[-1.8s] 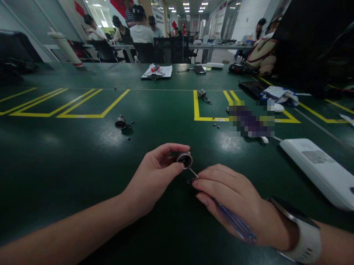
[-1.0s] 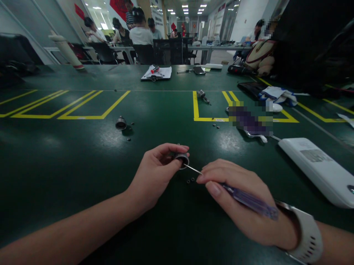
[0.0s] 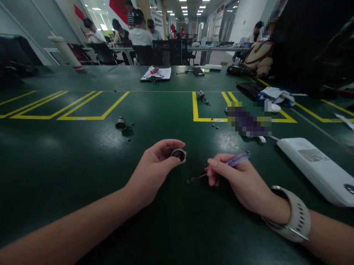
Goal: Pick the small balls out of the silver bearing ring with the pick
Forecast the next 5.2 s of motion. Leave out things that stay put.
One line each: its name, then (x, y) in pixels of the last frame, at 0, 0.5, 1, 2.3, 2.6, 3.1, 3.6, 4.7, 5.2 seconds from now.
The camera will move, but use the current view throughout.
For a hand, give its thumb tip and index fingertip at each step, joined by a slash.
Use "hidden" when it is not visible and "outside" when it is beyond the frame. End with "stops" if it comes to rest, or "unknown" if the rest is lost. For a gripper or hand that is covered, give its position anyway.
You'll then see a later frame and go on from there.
silver bearing ring: (179, 155) (181, 156) (185, 160) (184, 163) (184, 163) (179, 155) (181, 154) (184, 162) (183, 164)
pick with purple handle: (222, 166) (223, 187) (221, 198) (216, 205) (215, 205) (219, 168) (217, 170) (221, 188) (219, 195)
small dark ring-shaped ball: (192, 180) (193, 179) (186, 160) hidden hidden hidden hidden hidden hidden
left hand: (186, 157)/(185, 144) (185, 158)/(186, 145) (188, 163)/(190, 150) (188, 162)/(190, 151) (188, 162)/(191, 151) (185, 156)/(183, 144) (186, 157)/(182, 145) (187, 161)/(192, 153) (187, 161)/(192, 155)
right hand: (208, 160)/(209, 176) (204, 183)/(209, 199) (203, 193)/(196, 192) (198, 194)/(193, 193) (198, 193)/(193, 192) (206, 163)/(207, 180) (199, 167)/(200, 183) (203, 183)/(190, 184) (202, 189)/(190, 191)

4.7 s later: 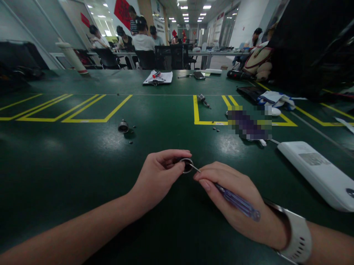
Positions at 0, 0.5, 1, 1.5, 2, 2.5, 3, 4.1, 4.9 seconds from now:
silver bearing ring: (186, 165) (185, 166) (183, 157) (175, 138) (168, 138) (170, 142) (169, 141) (171, 144) (171, 144)
pick with purple handle: (222, 190) (220, 197) (226, 185) (210, 146) (193, 150) (194, 149) (191, 151) (195, 148) (195, 150)
left hand: (188, 163)/(193, 156) (188, 163)/(193, 158) (188, 167)/(191, 148) (182, 145)/(178, 137) (179, 141)/(172, 140) (178, 141)/(173, 144) (177, 141)/(172, 143) (176, 143)/(174, 146) (175, 143)/(173, 145)
right hand: (204, 185)/(192, 187) (203, 191)/(192, 193) (207, 182)/(197, 182) (204, 138)/(193, 146) (185, 152)/(182, 152) (185, 150)/(178, 151) (184, 153)/(178, 151) (187, 148)/(179, 148) (186, 148)/(178, 151)

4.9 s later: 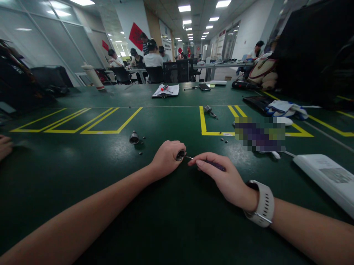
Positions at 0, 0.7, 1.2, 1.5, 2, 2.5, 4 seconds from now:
right hand: (196, 161)/(189, 163) (195, 164)/(187, 164) (200, 156)/(192, 157) (196, 164)/(188, 164) (201, 157)/(193, 160) (202, 157)/(194, 161) (203, 155)/(196, 159)

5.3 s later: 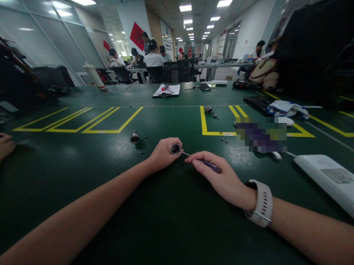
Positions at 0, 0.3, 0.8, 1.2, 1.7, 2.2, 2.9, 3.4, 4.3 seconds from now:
right hand: (193, 162)/(186, 161) (190, 165)/(183, 164) (192, 164)/(184, 163) (196, 155)/(189, 158) (194, 161)/(186, 164) (196, 158)/(189, 162) (199, 155)/(191, 158) (198, 155)/(192, 158) (201, 154)/(196, 160)

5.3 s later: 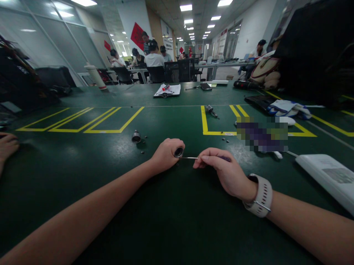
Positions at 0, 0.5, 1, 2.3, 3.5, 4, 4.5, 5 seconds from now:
right hand: (201, 157)/(196, 164) (201, 158)/(196, 165) (200, 160)/(195, 169) (196, 157)/(190, 160) (195, 159)/(188, 162) (199, 152)/(195, 155) (198, 153)/(192, 158) (200, 151)/(197, 155)

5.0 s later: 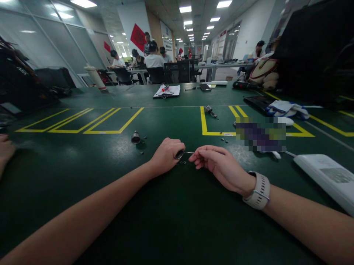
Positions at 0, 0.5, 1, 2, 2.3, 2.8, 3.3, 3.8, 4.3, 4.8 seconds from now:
silver bearing ring: (179, 154) (167, 140) (162, 137) (185, 162) (187, 165) (191, 170) (189, 175) (186, 167) (189, 169) (191, 169)
pick with purple handle: (204, 154) (195, 157) (194, 197) (228, 180) (224, 168) (231, 184) (231, 204) (225, 175) (227, 178) (231, 167)
small dark ring-shaped ball: hidden hidden hidden (199, 189) (199, 189) (199, 189) (199, 189) (199, 189) (203, 190) (195, 174)
small dark ring-shaped ball: hidden hidden hidden (204, 188) (200, 183) (193, 173) hidden hidden hidden hidden
left hand: (181, 153)/(181, 157) (181, 138)/(171, 140) (177, 134)/(167, 137) (189, 166)/(188, 151) (190, 169)/(191, 155) (195, 176)/(195, 160) (196, 172)/(196, 164) (194, 170)/(193, 159) (196, 173)/(194, 159) (197, 174)/(195, 160)
right hand: (199, 151)/(196, 155) (189, 164)/(184, 158) (198, 206)/(186, 211) (213, 180)/(213, 185) (218, 162)/(218, 169) (215, 186)/(209, 186) (211, 202)/(202, 199) (215, 169)/(214, 175) (211, 178)/(212, 185) (227, 161)/(223, 167)

